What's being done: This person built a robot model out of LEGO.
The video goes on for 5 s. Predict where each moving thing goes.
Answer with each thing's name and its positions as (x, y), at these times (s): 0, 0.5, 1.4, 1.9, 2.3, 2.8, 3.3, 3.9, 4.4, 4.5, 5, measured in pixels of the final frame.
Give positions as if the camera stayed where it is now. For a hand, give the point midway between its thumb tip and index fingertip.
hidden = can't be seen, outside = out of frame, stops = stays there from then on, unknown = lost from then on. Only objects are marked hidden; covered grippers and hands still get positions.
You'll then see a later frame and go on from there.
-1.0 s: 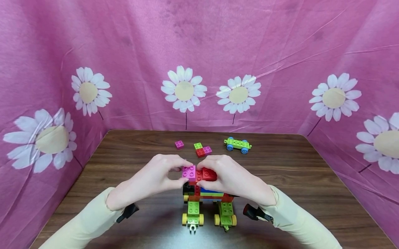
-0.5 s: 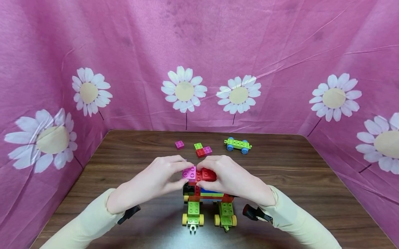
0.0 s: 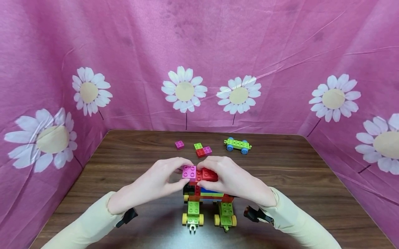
multicolored LEGO robot model on wheels: (208, 196) (209, 196) (209, 196) (209, 197) (209, 197) (210, 196) (211, 196) (211, 195) (214, 193) (215, 191) (215, 188)
pink 2x2 brick: (190, 173) (189, 174) (189, 174) (189, 174) (189, 173) (189, 173) (189, 173) (189, 173) (193, 171) (194, 169) (195, 166)
pink 2x2 brick: hidden hidden hidden hidden hidden hidden (183, 163) (183, 163) (182, 162) (181, 160) (176, 148)
left hand: (195, 176) (196, 176) (196, 178) (196, 178) (198, 179) (192, 168) (181, 160) (187, 165) (186, 165) (185, 164) (181, 150)
right hand: (201, 181) (201, 181) (201, 182) (201, 182) (201, 182) (215, 179) (217, 179) (217, 179) (221, 176) (222, 175) (222, 171)

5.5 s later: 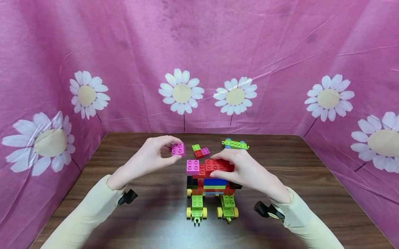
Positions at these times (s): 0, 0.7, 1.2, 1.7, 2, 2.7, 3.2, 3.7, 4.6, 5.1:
pink 2x2 brick: (178, 150) (182, 161) (183, 162) stops
left hand: (185, 153) (189, 164) (191, 166) stops
right hand: (215, 170) (199, 171) stops

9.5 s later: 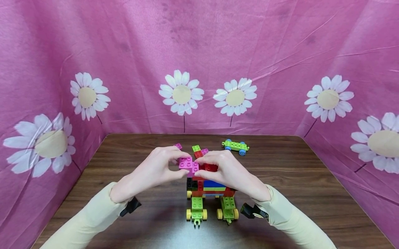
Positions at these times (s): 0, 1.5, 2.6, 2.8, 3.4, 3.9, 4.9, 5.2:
multicolored LEGO robot model on wheels: (213, 190) (212, 190) (210, 190) (207, 190) (198, 189) (189, 186) (172, 184) (170, 185)
pink 2x2 brick: (195, 169) (195, 169) (191, 168) (187, 169) (177, 169) (166, 167) (146, 166) (144, 167)
pink 2x2 brick: (185, 164) (186, 164) (182, 164) (179, 164) (168, 165) (157, 162) (135, 162) (134, 162)
left hand: (193, 168) (194, 172) (198, 177) (196, 180) (189, 177) (177, 174) (155, 171) (153, 171)
right hand: (198, 171) (198, 172) (208, 170) (205, 170) (195, 170) (208, 154) (212, 149) (210, 151)

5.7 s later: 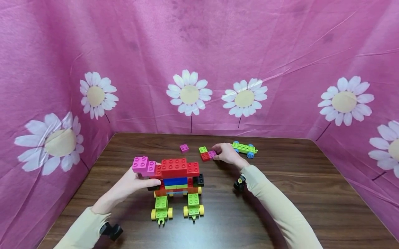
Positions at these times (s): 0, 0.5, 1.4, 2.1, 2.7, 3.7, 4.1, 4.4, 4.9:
pink 2x2 brick: (213, 154) (215, 152) (204, 157) (201, 164) (199, 165) stops
left hand: (162, 174) (165, 174) (163, 161) (192, 170) (195, 173) stops
right hand: (216, 154) (220, 152) (208, 158) (204, 164) (201, 166) (199, 167) (199, 167) (199, 167) (203, 141)

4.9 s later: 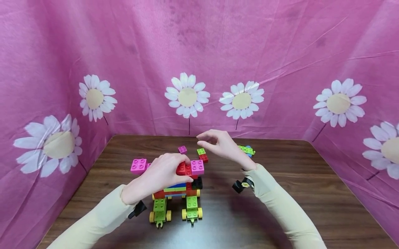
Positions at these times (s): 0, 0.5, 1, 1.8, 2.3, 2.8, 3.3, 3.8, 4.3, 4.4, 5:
pink 2x2 brick: (182, 149) (182, 149) (181, 149) (189, 143) (199, 145) (207, 154) (211, 158) (202, 165) stops
left hand: (194, 175) (195, 176) (195, 174) (195, 175) (196, 175) (197, 174) (201, 173) stops
right hand: (201, 142) (190, 145) (184, 149) (191, 145) (200, 147) (209, 156) (210, 160) (204, 168) stops

